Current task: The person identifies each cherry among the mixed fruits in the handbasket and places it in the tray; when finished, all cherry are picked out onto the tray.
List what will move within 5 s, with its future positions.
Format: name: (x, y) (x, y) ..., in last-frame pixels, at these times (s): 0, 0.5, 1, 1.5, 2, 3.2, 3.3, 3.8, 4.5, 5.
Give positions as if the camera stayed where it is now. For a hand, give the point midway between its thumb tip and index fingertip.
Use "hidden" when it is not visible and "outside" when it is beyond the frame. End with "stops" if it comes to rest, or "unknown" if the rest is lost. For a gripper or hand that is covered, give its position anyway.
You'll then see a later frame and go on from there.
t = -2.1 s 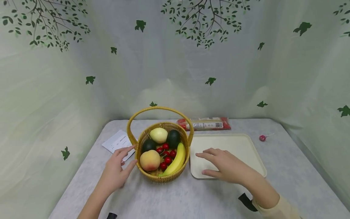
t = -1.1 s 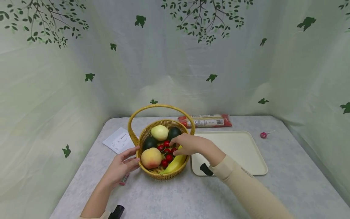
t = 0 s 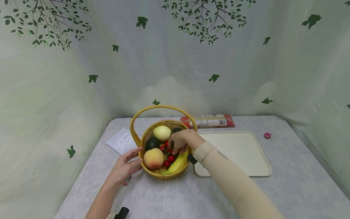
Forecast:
red cherry: hidden (174, 152) (173, 151) (174, 151) (201, 152) (198, 140) stops
right hand: (166, 151) (170, 154) (167, 153) (167, 153) (195, 154) (194, 141) (193, 141) (193, 141) (196, 136) (190, 145)

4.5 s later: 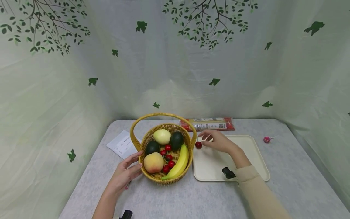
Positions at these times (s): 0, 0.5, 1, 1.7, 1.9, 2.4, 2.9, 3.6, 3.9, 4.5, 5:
red cherry: (166, 170) (166, 170) (166, 170) (166, 169) (166, 169) (166, 169) (166, 170) (166, 169) (166, 167) (172, 163) (184, 159)
right hand: (195, 140) (190, 152) (169, 166) (159, 173) (160, 174) (160, 175) (160, 175) (159, 172) (159, 170) (166, 165) (177, 161)

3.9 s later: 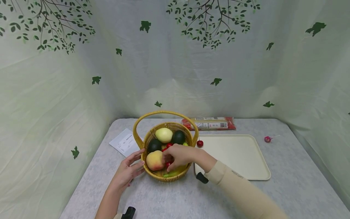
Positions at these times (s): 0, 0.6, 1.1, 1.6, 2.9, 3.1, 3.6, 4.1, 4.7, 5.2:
red cherry: (168, 165) (174, 161) (186, 156) (207, 154) (209, 143) stops
right hand: (161, 168) (168, 163) (180, 159) (200, 154) (204, 143) (204, 143) (204, 144) (204, 137) (191, 145) (169, 156)

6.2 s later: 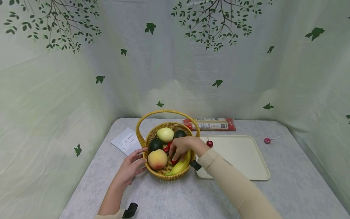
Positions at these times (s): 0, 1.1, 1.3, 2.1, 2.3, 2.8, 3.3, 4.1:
red cherry: (174, 162) (173, 163) (172, 163) (173, 155) (173, 153) (173, 148) (181, 152) (214, 147)
right hand: (166, 158) (167, 163) (167, 164) (166, 158) (166, 156) (169, 149) (175, 154) (207, 150)

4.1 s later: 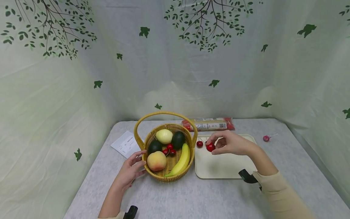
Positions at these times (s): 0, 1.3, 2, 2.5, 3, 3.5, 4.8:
red cherry: (211, 147) (218, 143) stops
right hand: (204, 150) (211, 143) (211, 143) (212, 135) (199, 133) (178, 148) (159, 146)

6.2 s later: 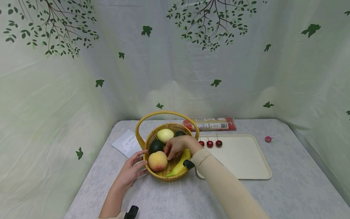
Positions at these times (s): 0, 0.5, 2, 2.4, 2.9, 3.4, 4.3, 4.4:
red cherry: hidden hidden (178, 150) (191, 145) (209, 139) (223, 137) (228, 142) (227, 141)
right hand: (162, 157) (163, 154) (173, 153) (185, 148) (202, 141) (217, 138) (221, 142) (221, 142)

